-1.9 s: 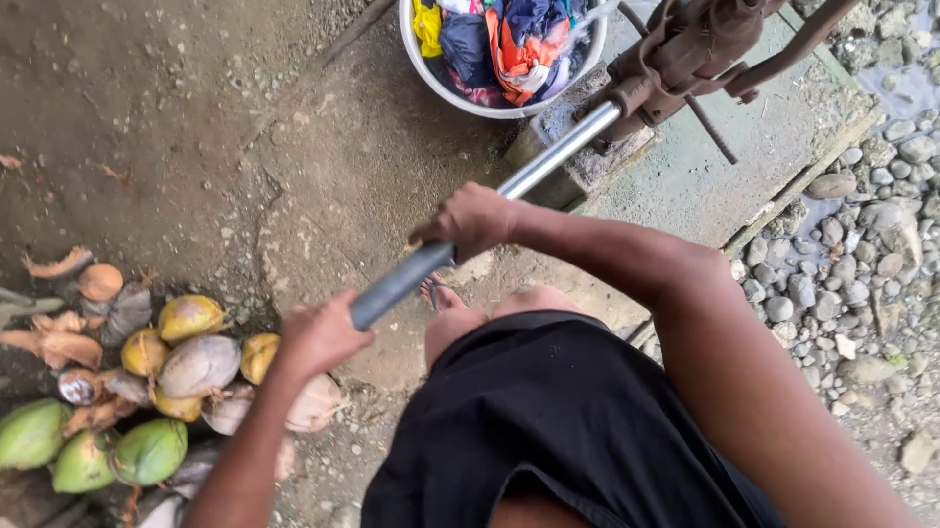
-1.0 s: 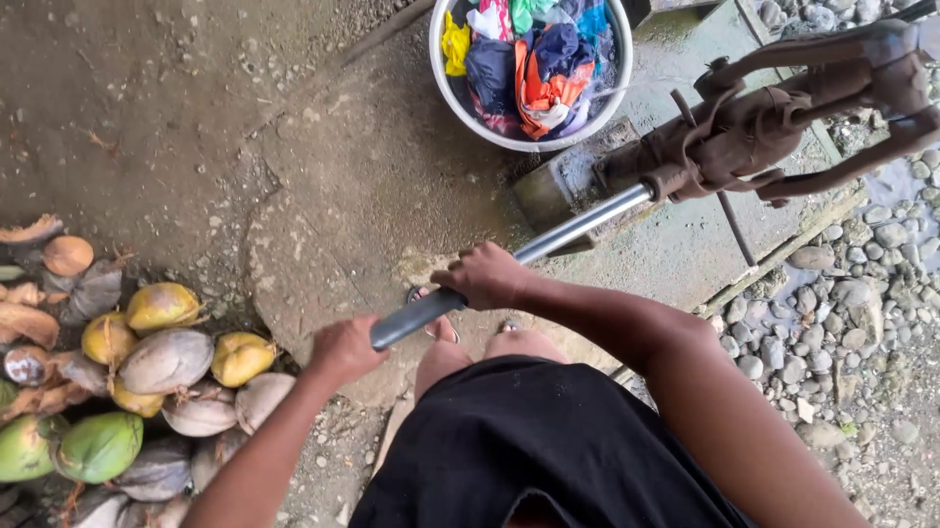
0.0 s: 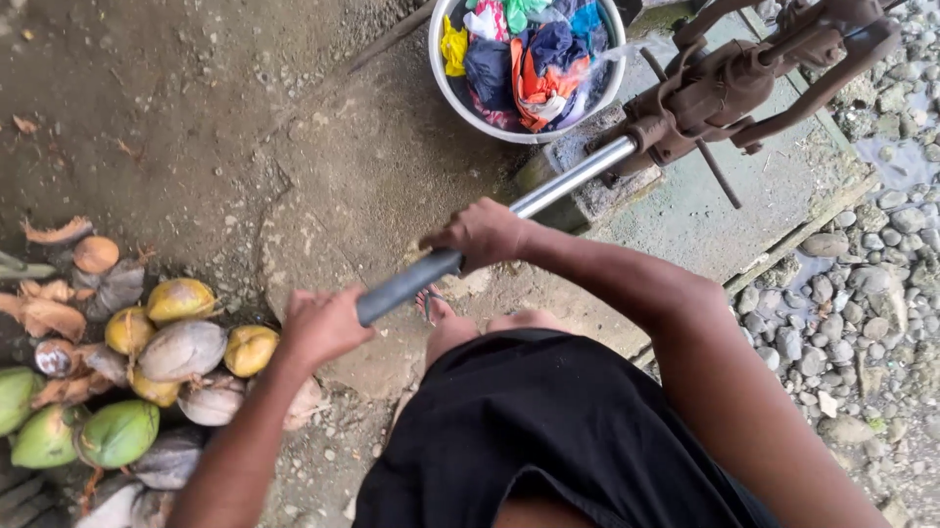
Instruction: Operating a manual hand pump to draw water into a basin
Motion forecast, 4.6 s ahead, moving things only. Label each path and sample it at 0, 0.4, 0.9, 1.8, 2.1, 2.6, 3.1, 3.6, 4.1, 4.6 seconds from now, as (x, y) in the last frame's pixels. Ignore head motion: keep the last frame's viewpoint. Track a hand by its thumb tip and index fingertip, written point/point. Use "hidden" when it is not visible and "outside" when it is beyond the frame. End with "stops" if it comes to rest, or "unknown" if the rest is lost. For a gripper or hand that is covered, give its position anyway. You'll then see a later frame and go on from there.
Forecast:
metal pump handle with grey grip: (444, 263) (456, 265) (439, 251) (444, 256) (480, 245) (462, 245) (460, 245) (474, 238) stops
left hand: (377, 332)/(365, 311) (381, 340)/(364, 319) (382, 305)/(376, 294) (387, 319)/(383, 299) (391, 336)/(376, 303) (378, 320)/(366, 296) (400, 293)/(402, 288) (418, 275)/(421, 270) (392, 337)/(381, 302) (382, 330)/(366, 304)
right hand: (462, 274)/(435, 253) (473, 280)/(428, 248) (451, 251)/(438, 243) (464, 264)/(435, 244) (504, 261)/(461, 228) (474, 254)/(440, 230) (469, 240)/(450, 231) (484, 233)/(468, 225) (494, 269)/(455, 229) (486, 261)/(448, 224)

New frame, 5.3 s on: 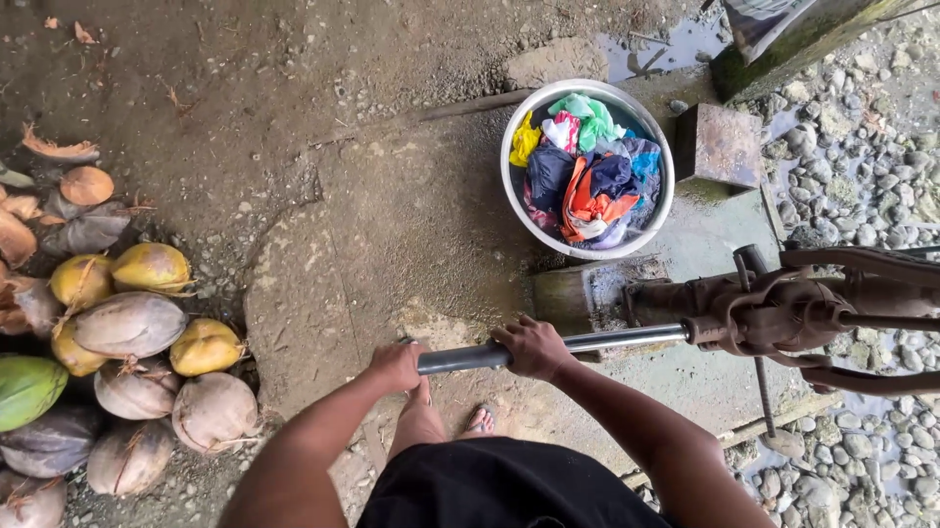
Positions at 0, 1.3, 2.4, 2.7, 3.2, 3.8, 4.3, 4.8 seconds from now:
metal pump handle with grey grip: (495, 353) (546, 419) (507, 355) (550, 391) (623, 470) (519, 370) (505, 345) (509, 364)
left hand: (416, 373)/(423, 367) (432, 480)/(427, 441) (418, 380)/(423, 366) (413, 448)/(425, 406) outside/(480, 518) (420, 405)/(419, 379) (430, 361)/(436, 358) (410, 392)/(413, 387)
right hand: (510, 359)/(500, 342) (543, 439)/(522, 393) (515, 373)/(495, 337) (545, 412)/(515, 355) (608, 472)/(584, 418) (523, 386)/(501, 345) (513, 353)/(499, 329) (517, 380)/(495, 345)

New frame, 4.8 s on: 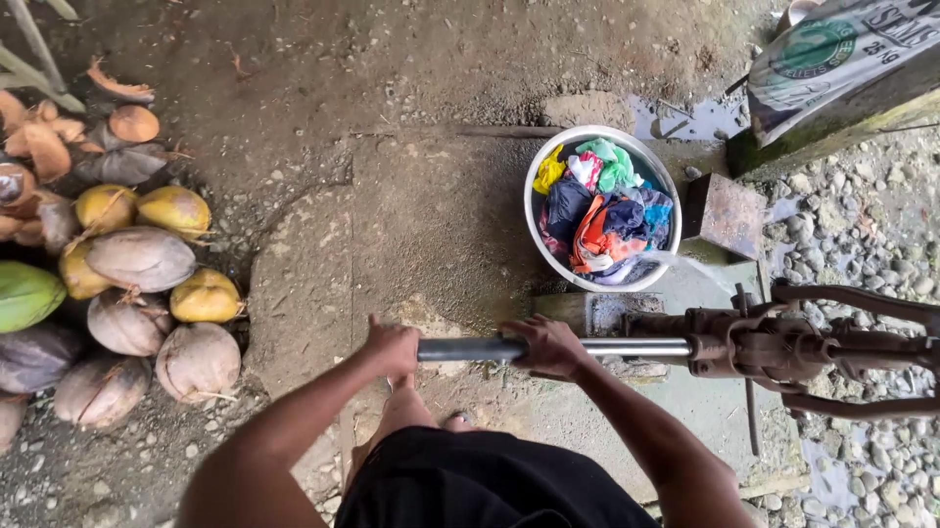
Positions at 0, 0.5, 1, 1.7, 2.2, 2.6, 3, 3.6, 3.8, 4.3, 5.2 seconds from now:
metal pump handle with grey grip: (508, 349) (552, 375) (520, 345) (500, 337) (557, 365) (533, 347) (493, 337) (499, 335) (520, 335) (545, 365) (500, 331)
left hand: (408, 359)/(411, 356) (428, 402)/(422, 382) (424, 362)/(420, 337) (413, 350)/(420, 335) (439, 398)/(434, 355) (431, 370)/(427, 336) (428, 339)/(431, 335) (422, 350)/(422, 336) (421, 360)/(423, 336) (436, 403)/(421, 371) (435, 332)/(443, 323)
right hand: (514, 363)/(499, 327) (546, 392)/(530, 344) (518, 360)/(505, 320) (505, 354)/(497, 320) (562, 384)/(550, 342) (539, 362)/(530, 328) (512, 343)/(505, 332) (513, 347)/(502, 325) (520, 356)/(508, 319) (539, 389)/(530, 336) (518, 338)/(509, 321)

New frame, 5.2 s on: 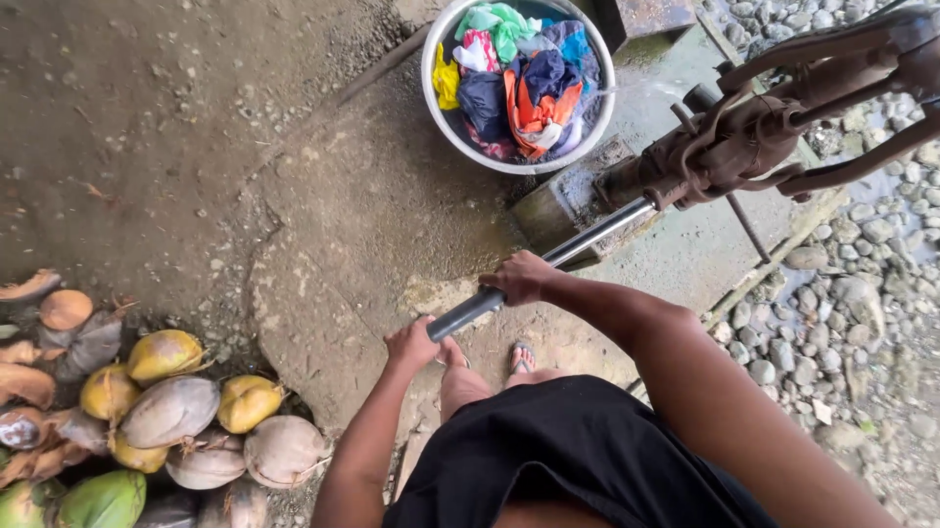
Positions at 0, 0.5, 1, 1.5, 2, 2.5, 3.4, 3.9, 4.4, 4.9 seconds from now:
metal pump handle with grey grip: (488, 299) (522, 336) (543, 352) (488, 308) (494, 296) (543, 337) (494, 308) (494, 293) (542, 325) (550, 339)
left hand: (434, 341)/(437, 324) (447, 438)/(422, 400) (469, 448)/(437, 414) (431, 362)/(427, 353) (441, 342)/(440, 327) (453, 441)/(439, 409) (435, 368)/(429, 354) (433, 337)/(436, 325) (458, 441)/(424, 404) (462, 449)/(430, 416)
right hand: (507, 296)/(490, 286) (533, 347)/(488, 308) (551, 369)/(508, 331) (504, 316)/(485, 297) (510, 301)/(494, 287) (551, 353)/(504, 317) (507, 320)/(476, 294) (509, 298)/(487, 281) (549, 350)/(506, 305) (552, 363)/(524, 326)

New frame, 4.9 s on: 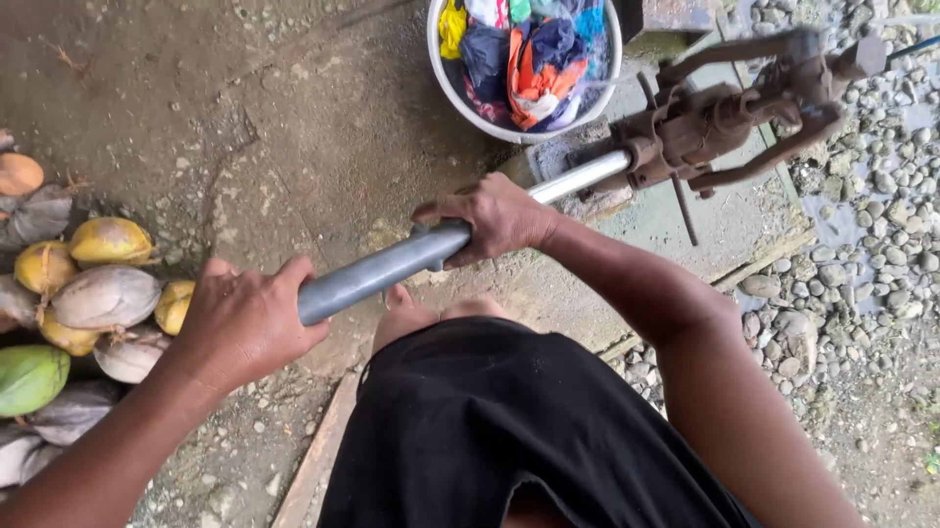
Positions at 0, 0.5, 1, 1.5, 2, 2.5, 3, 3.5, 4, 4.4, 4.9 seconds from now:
metal pump handle with grey grip: (441, 242) (415, 234) (422, 231) (449, 235) (416, 225) (426, 220) (420, 234) (447, 248) (415, 232) (428, 224) (425, 228)
left hand: (329, 325)/(305, 288) (350, 272)/(340, 258) (360, 270)/(360, 254) (337, 324)/(310, 279) (321, 289)/(306, 261) (367, 242)/(375, 237) (335, 298)/(325, 273) (339, 339)/(319, 305) (338, 278)/(336, 263) (369, 260)/(374, 246) (330, 297)/(320, 272)
right hand: (438, 267)/(416, 223) (422, 243)/(411, 220) (435, 235)/(420, 219) (453, 265)/(417, 206) (419, 241)/(395, 204) (444, 217)/(434, 210) (428, 252)/(407, 222) (447, 279)/(414, 224) (428, 250)/(409, 217) (436, 232)/(432, 213) (433, 250)/(414, 208)

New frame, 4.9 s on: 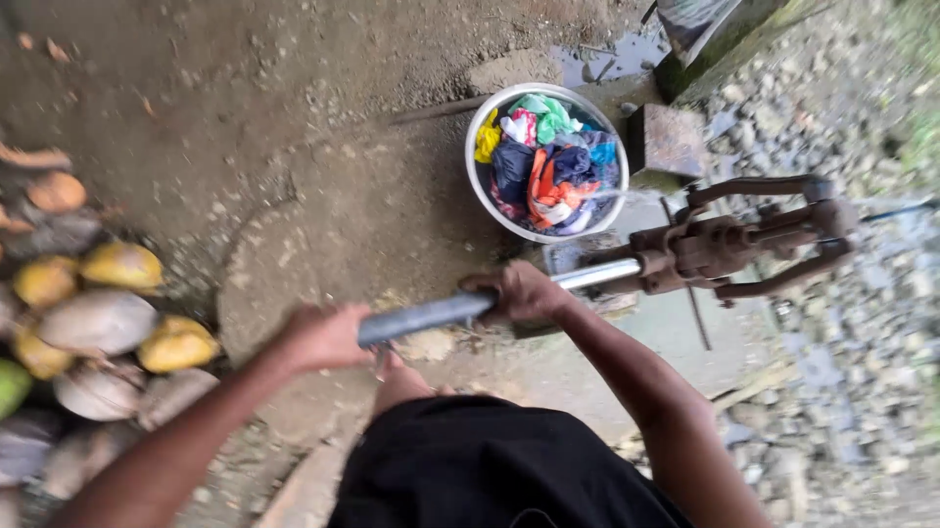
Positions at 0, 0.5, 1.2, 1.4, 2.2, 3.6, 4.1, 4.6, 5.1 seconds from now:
metal pump handle with grey grip: (472, 305) (506, 314) (466, 303) (470, 301) (515, 311) (468, 307) (499, 315) (486, 309) (458, 308)
left hand: (376, 355)/(367, 330) (398, 373)/(390, 328) (386, 329)/(396, 319) (400, 324)/(406, 314) (409, 371)/(394, 333) (397, 328)/(400, 324) (383, 377)/(386, 346) (389, 357)/(383, 333) (391, 333)/(397, 329)
right hand: (475, 326)/(462, 286) (502, 344)/(482, 289) (466, 311)/(459, 290) (472, 308)/(463, 294) (518, 338)/(495, 285) (473, 318)/(469, 296) (496, 338)/(480, 296) (485, 335)/(474, 295) (465, 315)/(464, 296)

